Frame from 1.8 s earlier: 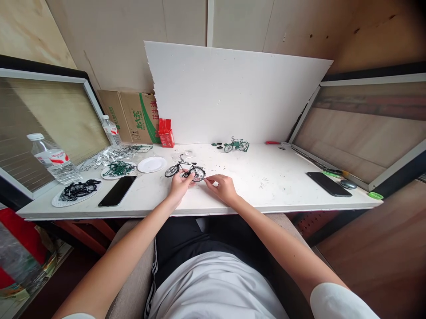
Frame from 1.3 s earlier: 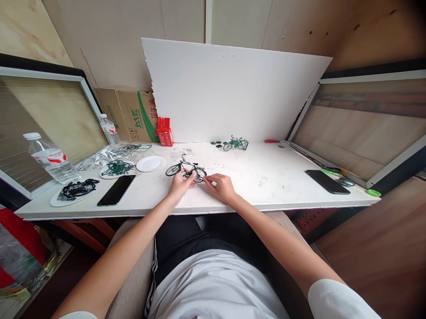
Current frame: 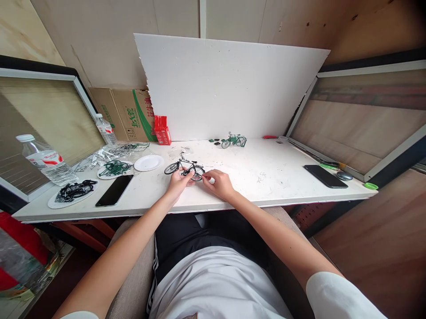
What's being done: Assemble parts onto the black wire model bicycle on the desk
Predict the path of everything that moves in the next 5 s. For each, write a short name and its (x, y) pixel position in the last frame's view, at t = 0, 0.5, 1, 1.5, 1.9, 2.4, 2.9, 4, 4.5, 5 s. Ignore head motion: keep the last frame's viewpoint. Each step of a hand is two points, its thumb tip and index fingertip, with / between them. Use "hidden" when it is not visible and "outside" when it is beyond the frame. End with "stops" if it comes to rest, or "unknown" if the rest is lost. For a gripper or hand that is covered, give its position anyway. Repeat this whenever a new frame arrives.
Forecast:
black wire model bicycle: (184, 167) (185, 168) (186, 167) (185, 167) (184, 167) (183, 166) (187, 166) (174, 166) (176, 167) (178, 167)
left hand: (196, 171)/(187, 170) (196, 171)/(187, 170) (196, 171)/(188, 170) (196, 171)/(187, 170) (196, 171)/(186, 169) (197, 173)/(186, 168) (200, 178)/(189, 166) (191, 171)/(178, 167) (193, 172)/(181, 167) (195, 172)/(182, 167)
right hand: (203, 177)/(202, 179) (204, 176)/(203, 178) (205, 177)/(206, 179) (204, 177)/(204, 178) (203, 178)/(201, 180) (198, 183)/(201, 176) (203, 174)/(204, 176) (213, 174)/(206, 171) (201, 182)/(199, 185) (202, 183)/(201, 185)

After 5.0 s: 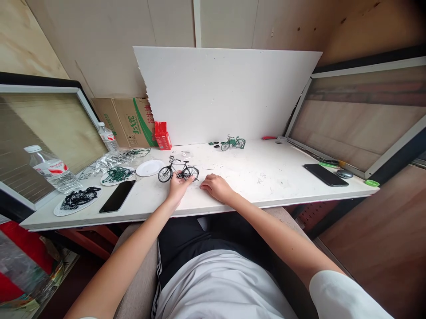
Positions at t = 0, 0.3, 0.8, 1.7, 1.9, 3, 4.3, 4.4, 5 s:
left hand: (195, 176)/(183, 171) (197, 177)/(183, 172) (197, 179)/(184, 172) (202, 183)/(190, 174) (202, 183)/(191, 174) (199, 180)/(190, 172) stops
right hand: (203, 186)/(202, 188) (205, 184)/(204, 186) (208, 177)/(203, 177) (209, 177)/(205, 180) (208, 177)/(206, 179) (203, 180)/(205, 173) stops

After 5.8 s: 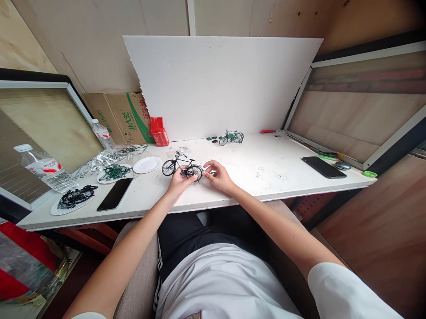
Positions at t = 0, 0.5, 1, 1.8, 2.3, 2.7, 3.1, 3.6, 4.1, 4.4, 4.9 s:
black wire model bicycle: (182, 167) (183, 168) (183, 167) (183, 167) (184, 167) (184, 167) (178, 166) (174, 167) stops
left hand: (198, 176)/(189, 167) (198, 176)/(190, 167) (198, 175)/(190, 167) (198, 175)/(190, 168) (198, 175)/(190, 168) (198, 175)/(190, 168) (194, 172)/(186, 168) (190, 171)/(181, 167) stops
right hand: (203, 173)/(205, 168) (203, 171)/(204, 168) (204, 170)/(205, 167) (204, 170)/(205, 166) (204, 171)/(206, 166) (204, 170)/(206, 166) (212, 165)/(212, 163) (201, 169)/(198, 171) (199, 175)/(196, 179) (194, 178)/(195, 180) (195, 178)/(197, 180)

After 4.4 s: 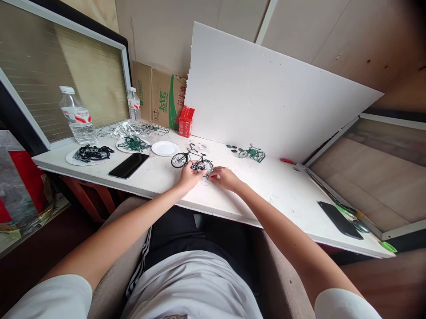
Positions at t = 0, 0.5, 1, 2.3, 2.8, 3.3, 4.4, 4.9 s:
black wire model bicycle: (192, 160) (191, 160) (196, 162) (202, 166) stops
left hand: (207, 171)/(199, 163) (206, 170)/(198, 162) (211, 174)/(203, 165) (212, 181)/(208, 171) stops
right hand: (208, 179)/(208, 181) (207, 180)/(209, 182) (217, 176)/(217, 179) stops

